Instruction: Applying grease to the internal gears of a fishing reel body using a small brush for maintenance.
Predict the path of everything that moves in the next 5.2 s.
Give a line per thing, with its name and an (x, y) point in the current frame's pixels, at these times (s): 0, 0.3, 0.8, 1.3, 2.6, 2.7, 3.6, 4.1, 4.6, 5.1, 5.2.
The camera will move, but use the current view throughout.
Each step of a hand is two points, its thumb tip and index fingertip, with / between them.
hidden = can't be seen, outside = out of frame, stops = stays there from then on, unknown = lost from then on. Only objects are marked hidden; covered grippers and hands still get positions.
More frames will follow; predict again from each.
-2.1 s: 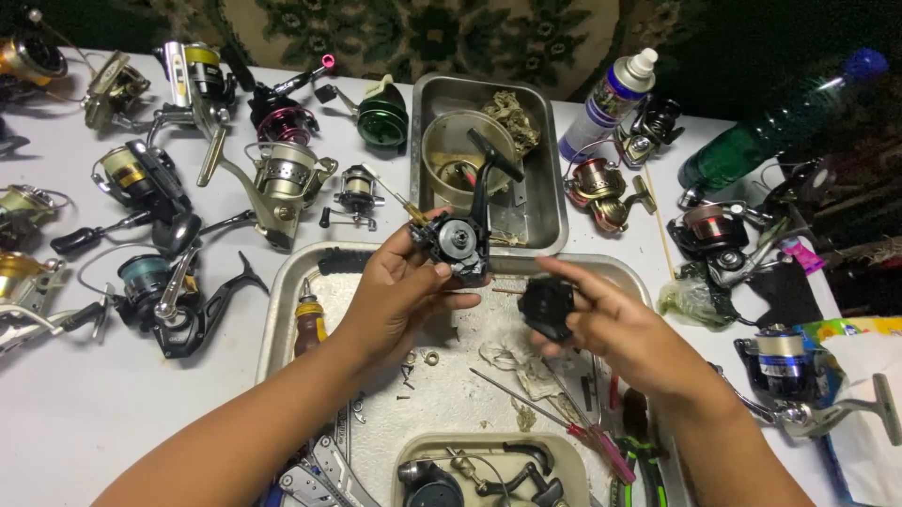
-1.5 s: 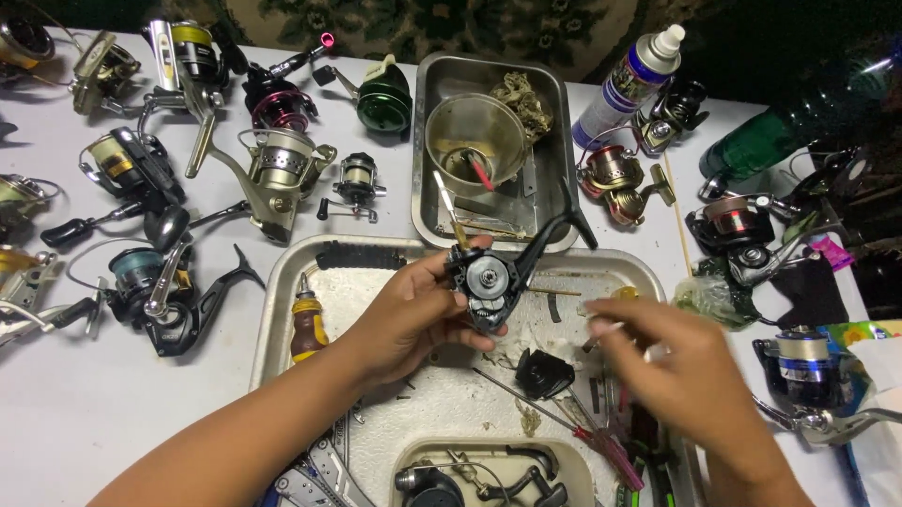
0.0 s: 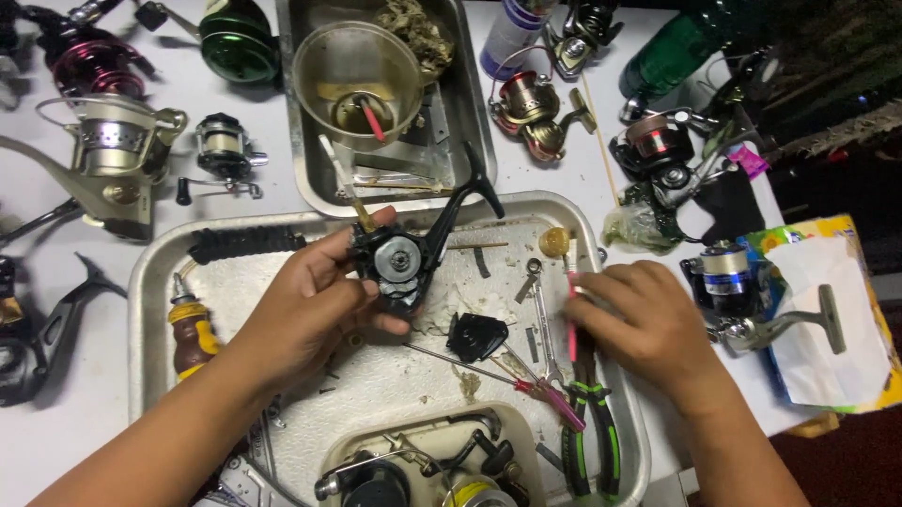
open black fishing reel body: (402, 261) (404, 262) (406, 262) (406, 264) (422, 279) (425, 276) (423, 281) (425, 279) (431, 280) (419, 273) (414, 270)
small red-handled brush: (572, 310) (644, 257) (617, 247) (611, 246) (515, 280) (502, 277) (473, 292) (473, 281) (479, 284) (502, 326) (494, 334)
left hand: (378, 289)/(398, 214) (381, 292)/(401, 216) (384, 293)/(401, 219) (383, 291)/(400, 218) (399, 299)/(429, 261) (396, 296)/(406, 243) (405, 300)/(435, 272) (402, 304)/(437, 269) (405, 306)/(409, 249) (400, 303)/(411, 229) (400, 302)/(414, 225)
right hand: (573, 310)/(571, 299) (628, 254)/(642, 253) (594, 243)/(597, 240) (583, 243)/(587, 243) (509, 276)/(530, 266) (498, 275)/(515, 261) (465, 284)/(478, 280) (464, 278)/(484, 275) (474, 275)/(491, 274) (497, 318)/(507, 306) (487, 322)/(497, 315)

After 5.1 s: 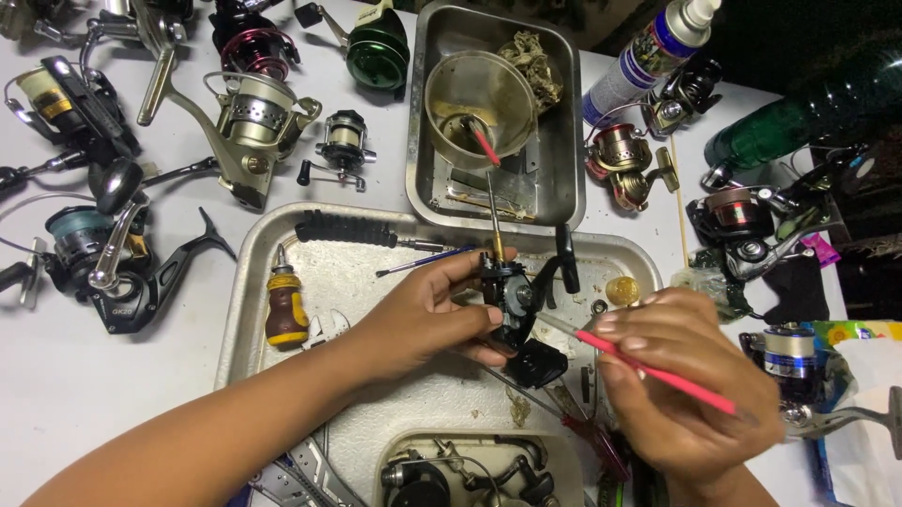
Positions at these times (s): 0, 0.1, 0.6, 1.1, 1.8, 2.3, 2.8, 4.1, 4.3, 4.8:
open black fishing reel body: (514, 294) (514, 291) (511, 284) (507, 284) (508, 284) (509, 289) (506, 291) (502, 279) stops
small red-handled brush: (634, 363) (626, 368) (604, 379) (596, 380) (594, 378) (590, 372) (810, 320) (745, 305) (759, 321) (643, 323)
left hand: (500, 319)/(509, 251) (503, 318)/(514, 248) (504, 316)/(512, 244) (503, 311)/(510, 243) (504, 311)/(513, 243) (505, 321)/(513, 245) (499, 324)/(499, 244) (486, 310)/(480, 275) (492, 305)/(479, 266) (496, 308)/(480, 253)
right hand: (602, 353)/(620, 345) (594, 356)/(608, 351) (570, 362)/(580, 362) (568, 379)/(574, 369) (566, 383)/(569, 366) (561, 366)/(571, 355) (783, 304)/(814, 297) (726, 300)/(743, 291) (751, 322)/(772, 308) (612, 322)/(633, 309)

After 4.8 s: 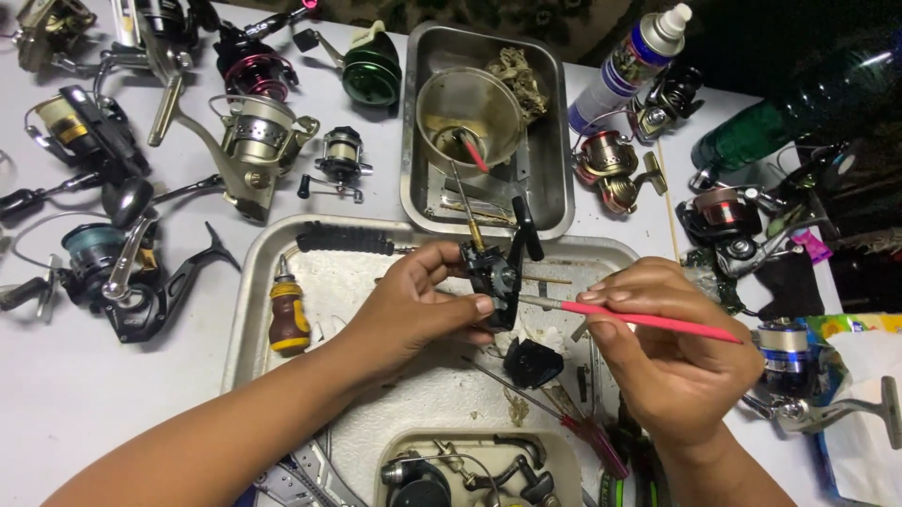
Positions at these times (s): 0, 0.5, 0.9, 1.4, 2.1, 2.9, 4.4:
open black fishing reel body: (498, 279) (497, 280) (497, 278) (498, 279) (497, 277) (495, 267) (472, 256)
small red-handled brush: (623, 315) (597, 306) (585, 323) (594, 332) (590, 339) (606, 324) (685, 292)
left hand: (486, 308)/(472, 258) (489, 315)/(473, 260) (489, 311)/(474, 259) (491, 314)/(473, 258) (486, 301)/(477, 263) (470, 282)/(465, 281) (443, 273)/(463, 260)
right hand: (593, 315)/(613, 302) (571, 300)/(591, 296) (559, 310)/(581, 315) (563, 312)/(585, 320) (562, 318)/(582, 325) (576, 315)/(593, 314) (662, 288)/(666, 278)

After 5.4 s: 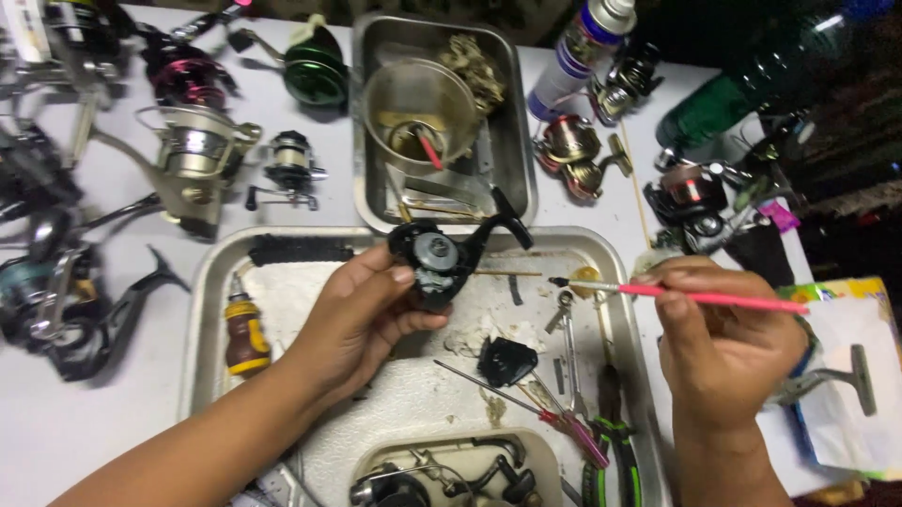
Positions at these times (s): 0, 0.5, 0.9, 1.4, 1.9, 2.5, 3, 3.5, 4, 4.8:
open black fishing reel body: (440, 255) (444, 256) (445, 258) (445, 258) (447, 261) (452, 265) (447, 263) (446, 273) (445, 272) (459, 277)
small red-handled brush: (676, 296) (564, 300) (546, 300) (548, 307) (564, 310) (594, 321) (752, 264) (653, 271) (641, 269) (670, 298)
left hand: (413, 274)/(425, 264) (421, 274)/(431, 265) (423, 279)/(431, 263) (423, 279)/(432, 267) (424, 282)/(437, 269) (430, 294)/(445, 259) (433, 303)/(435, 251) (431, 314)/(432, 250) (432, 311)/(429, 251) (443, 316)/(438, 263)
right hand: (667, 294)/(678, 283) (541, 300)/(555, 287) (521, 299)/(540, 288) (522, 302)/(545, 297) (535, 302)/(556, 300) (570, 316)/(584, 302) (737, 254)/(753, 232) (633, 267)/(635, 255) (619, 269)/(621, 261) (676, 302)/(677, 274)

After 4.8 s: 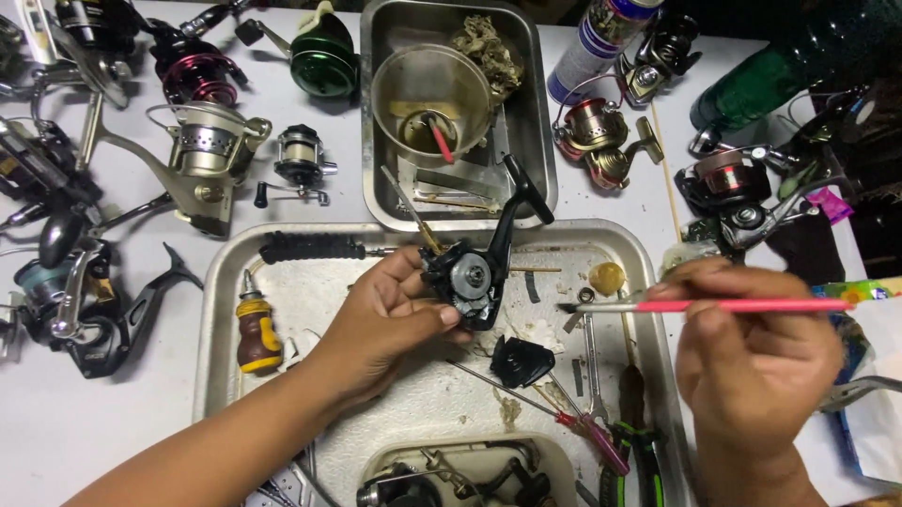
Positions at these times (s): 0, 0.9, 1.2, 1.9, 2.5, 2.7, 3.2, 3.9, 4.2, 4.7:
small red-handled brush: (702, 306) (609, 316) (604, 314) (541, 353) (527, 369) (529, 357) (574, 363) (740, 286) (686, 278) (699, 277)
left hand: (455, 320)/(451, 262) (454, 323)/(454, 262) (454, 312)/(448, 264) (461, 320)/(444, 276) (469, 334)/(446, 278) (464, 327)/(451, 275) (466, 332)/(458, 275) (459, 322)/(459, 266) stops
right hand: (709, 312)/(711, 279) (587, 321)/(598, 294) (585, 320)/(594, 295) (511, 357)/(521, 338) (491, 359)/(503, 344) (507, 355)/(506, 335) (543, 362)/(552, 335) (722, 278)/(741, 258) (661, 270)/(668, 257) (685, 268)/(694, 251)

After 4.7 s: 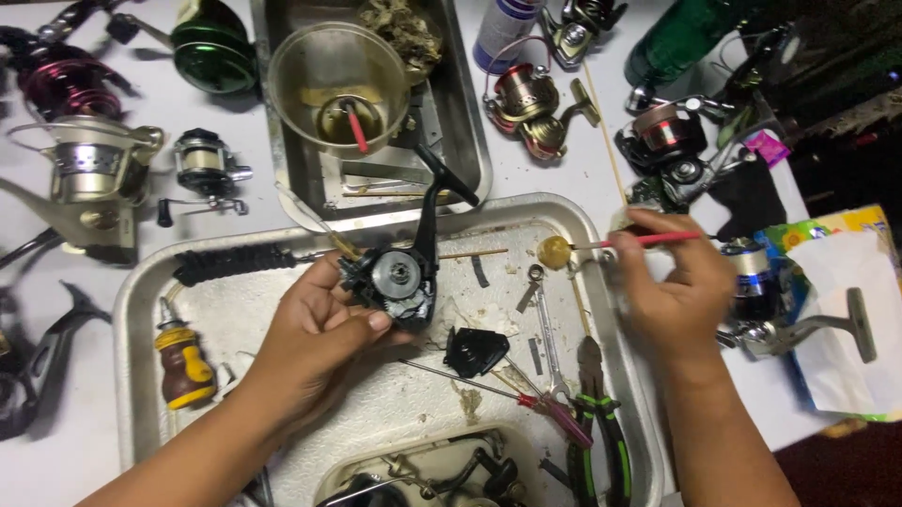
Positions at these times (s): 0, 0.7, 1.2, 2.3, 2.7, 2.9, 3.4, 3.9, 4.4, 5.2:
small red-handled brush: (637, 241) (548, 317) (523, 315) (494, 337) (494, 344) (500, 336) (506, 316) (511, 315) (621, 285) (598, 235)
right hand: (623, 234)/(630, 215) (522, 323)/(536, 294) (496, 315)/(512, 297) (460, 336)/(472, 320) (465, 336)/(471, 323) (473, 327)/(479, 317) (481, 316)/(487, 300) (487, 312)/(494, 289) (588, 274)/(605, 258) (582, 234)/(584, 226)

